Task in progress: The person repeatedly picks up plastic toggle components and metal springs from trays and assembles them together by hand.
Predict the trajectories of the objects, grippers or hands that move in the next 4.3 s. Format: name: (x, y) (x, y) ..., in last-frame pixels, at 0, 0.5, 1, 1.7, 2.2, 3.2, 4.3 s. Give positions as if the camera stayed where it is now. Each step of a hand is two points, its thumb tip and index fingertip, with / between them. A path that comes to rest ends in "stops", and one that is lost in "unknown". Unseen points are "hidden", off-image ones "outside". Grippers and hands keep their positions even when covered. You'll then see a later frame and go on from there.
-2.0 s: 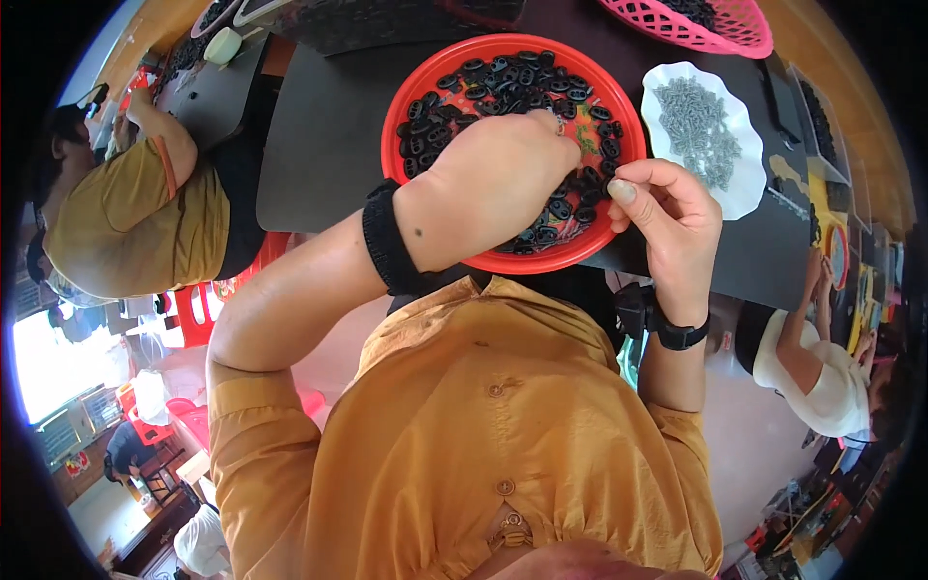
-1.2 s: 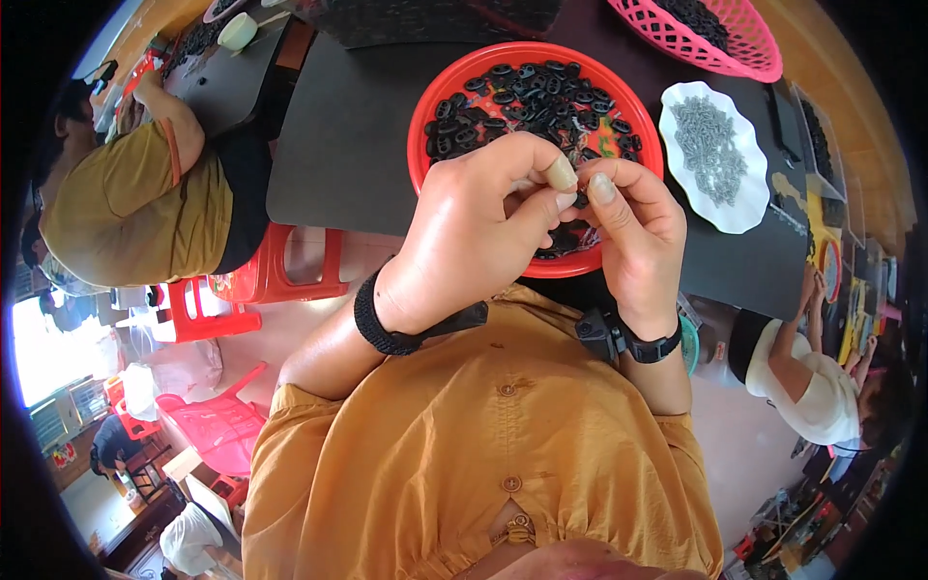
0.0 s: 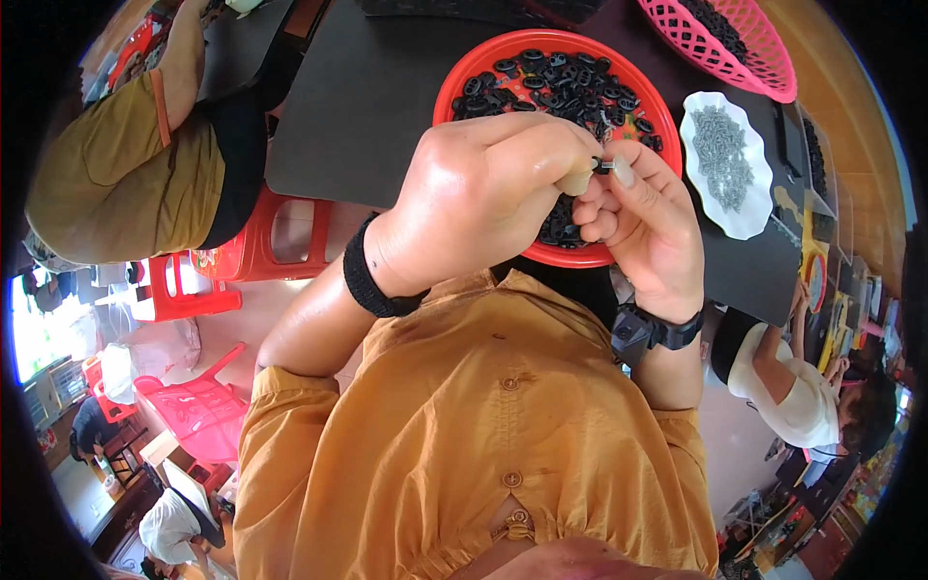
black plastic toggle plunger: (603, 167) (664, 170) (644, 181) (611, 155) (682, 162) (656, 186) (587, 166)
small metal spring: (596, 159) (650, 174) (629, 187) (592, 159) (664, 164) (639, 189) hidden
left hand: (549, 151)/(560, 162) (544, 177)/(557, 162) (560, 143)/(566, 127) (543, 126)/(554, 106) (537, 130)/(555, 110) (613, 189)/(616, 172) (549, 187)/(549, 161)
right hand: (629, 164)/(606, 157) (674, 181)/(657, 150) (655, 190)/(641, 166) (625, 162)/(612, 138) (689, 173)/(682, 149) (665, 198)/(658, 169) (598, 170)/(592, 149)

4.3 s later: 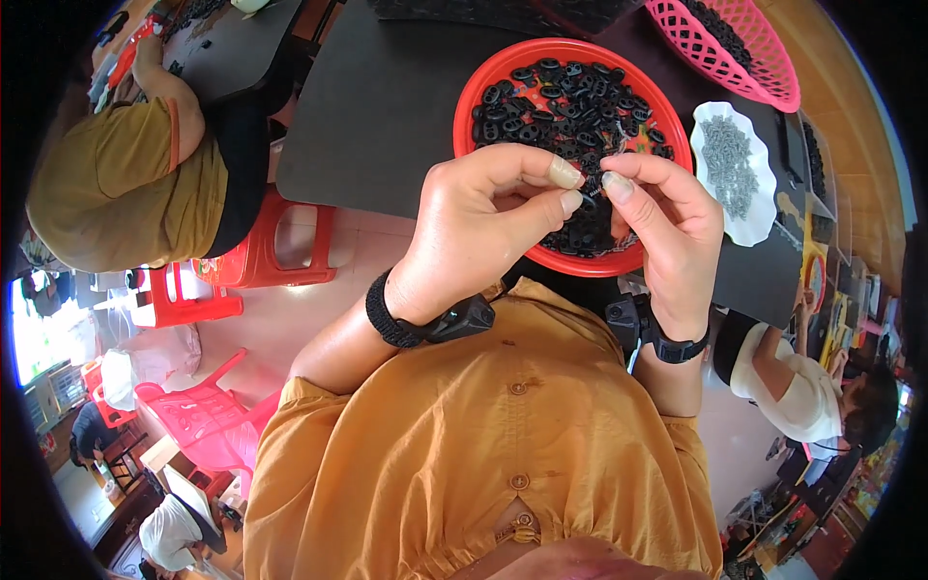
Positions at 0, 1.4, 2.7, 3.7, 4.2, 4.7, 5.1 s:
black oval toggle housing: (586, 197) (588, 174) (788, 67) hidden hidden hidden hidden
left hand: (567, 199)/(567, 173) (566, 181)/(565, 165) (482, 211)/(468, 215) (549, 196)/(543, 166) (585, 215)/(574, 206) (607, 205)/(613, 196) (600, 203)/(608, 196)
right hand: (616, 183)/(609, 162) (591, 193)/(591, 163) (781, 72)/(786, 55) (671, 142)/(674, 144) (620, 220)/(621, 213) (635, 203)/(619, 221) (638, 183)/(616, 201)

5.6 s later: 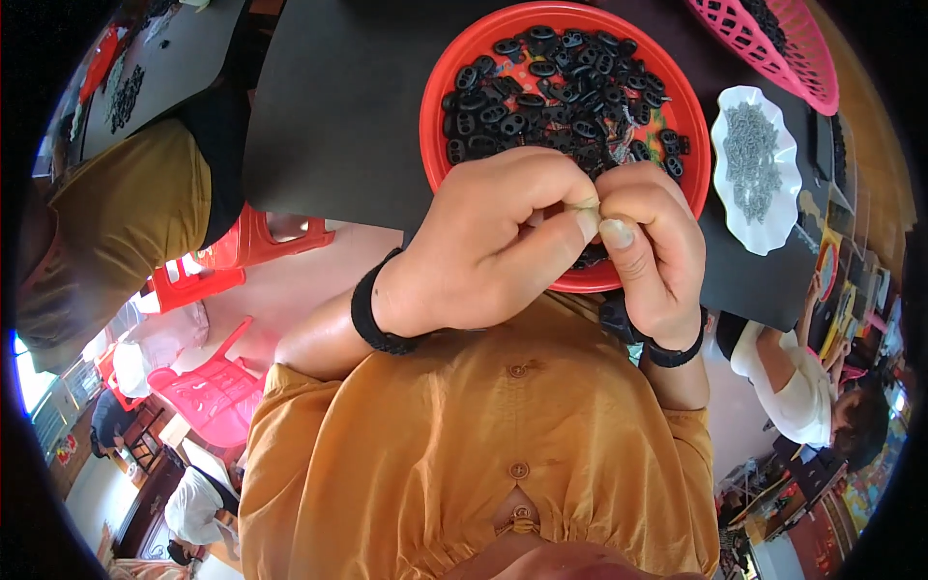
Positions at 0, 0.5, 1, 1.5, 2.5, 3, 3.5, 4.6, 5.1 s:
left hand: (576, 223)/(577, 215) (608, 219)/(617, 211) (627, 225)/(620, 238) (603, 230)/(604, 227) (584, 185)/(575, 186) (581, 151)/(564, 140) (518, 92)/(520, 80) (566, 195)/(582, 168) (550, 193)/(573, 132)
right hand: (600, 225)/(601, 214) (636, 221)/(634, 213) (643, 232)/(639, 223) (633, 231)/(632, 223) (618, 202)/(621, 174) (665, 187)/(648, 180) (648, 190)/(639, 182) (625, 180)/(621, 164) (604, 193)/(593, 178)

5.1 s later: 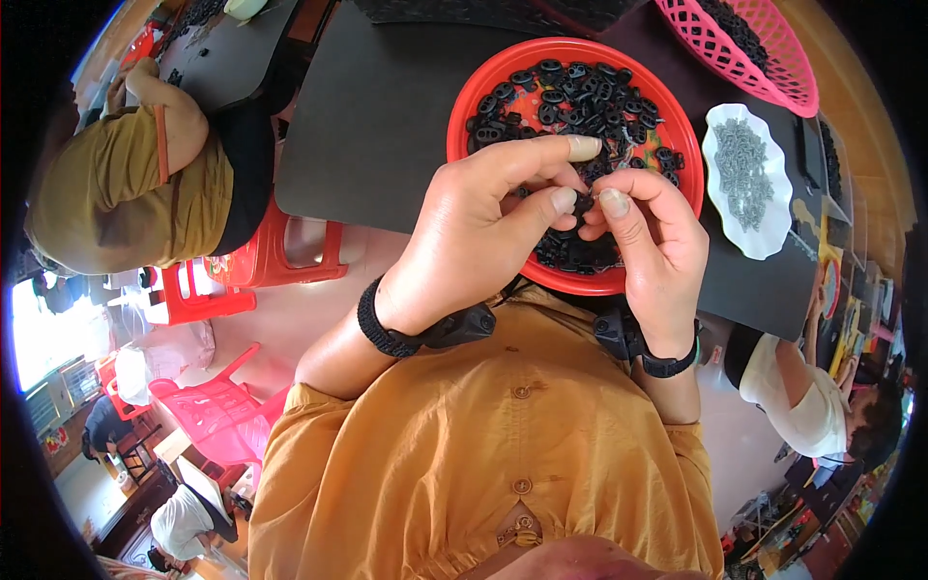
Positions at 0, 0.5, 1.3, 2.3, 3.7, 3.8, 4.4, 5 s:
black plastic toggle plunger: (583, 204) (575, 218) (606, 184) (691, 177) (719, 208) (721, 209) (724, 208) (718, 221)
small metal spring: hidden hidden (605, 171) (674, 174) (705, 205) (707, 206) (712, 203) (705, 217)
left hand: (563, 199)/(582, 144) (557, 204)/(585, 147) (578, 176)/(575, 149) (576, 168)/(575, 147) (611, 230)/(619, 219) (612, 231)/(618, 221) (618, 208)/(637, 196) (638, 219)/(651, 210)
right hand: (611, 196)/(601, 185) (597, 207)/(589, 198) (599, 205)/(604, 168) (685, 190)/(680, 152) (720, 218)/(716, 187) (720, 220)/(716, 189) (720, 218)/(719, 188) (714, 229)/(712, 201)

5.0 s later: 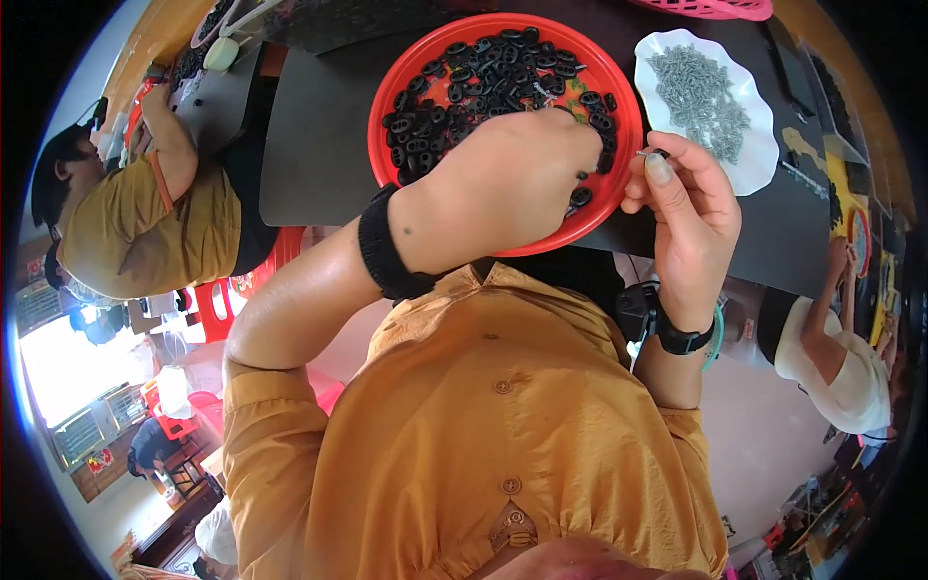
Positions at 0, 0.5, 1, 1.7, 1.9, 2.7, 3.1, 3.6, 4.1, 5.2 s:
black plastic toggle plunger: (660, 154) (569, 140) (516, 144) (505, 145) (496, 155) hidden hidden hidden (520, 127) hidden
small metal spring: (642, 152) (549, 146) (505, 153) hidden hidden hidden hidden hidden hidden hidden
left hand: (571, 173)/(585, 161) (529, 157)/(538, 129) (474, 166)/(483, 149) (478, 184)/(475, 157) (479, 184)/(475, 159) (467, 161)/(458, 141) (469, 165)/(451, 142) (481, 172)/(469, 156) (476, 164)/(462, 148) (568, 154)/(569, 120)
right hand: (655, 163)/(649, 133) (570, 154)/(558, 119) (525, 152)/(513, 126) (516, 156)/(504, 128) (508, 161)/(495, 137) (500, 180)/(489, 129) (506, 181)/(489, 136) (508, 156)/(501, 137) (529, 139)/(523, 117) (596, 157)/(588, 137)

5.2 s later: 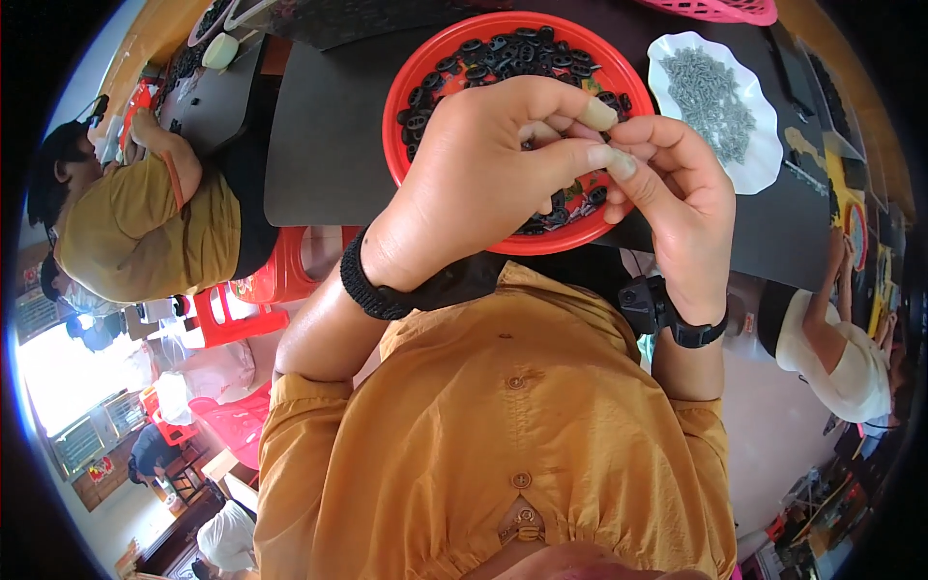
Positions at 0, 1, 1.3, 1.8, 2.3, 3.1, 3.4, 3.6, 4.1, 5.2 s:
black plastic toggle plunger: hidden hidden (541, 122) (540, 127) (547, 131) (554, 145) (547, 151) (539, 168) (595, 155) (539, 133)
left hand: (595, 153)/(594, 120) (513, 128)/(522, 104) (516, 130)/(522, 105) (514, 142)/(516, 109) (519, 149)/(520, 116) (517, 159)/(523, 132) (516, 164)/(523, 139) (514, 177)/(524, 152) (474, 63)/(475, 49) (512, 175)/(511, 150)
right hand: (622, 157)/(612, 137) (551, 160)/(554, 149) (546, 145)/(549, 129) (553, 152)/(555, 134) (560, 152)/(565, 137) (564, 163)/(562, 144) (559, 170)/(555, 148) (560, 182)/(563, 150) (597, 169)/(591, 134) (556, 140)/(549, 116)

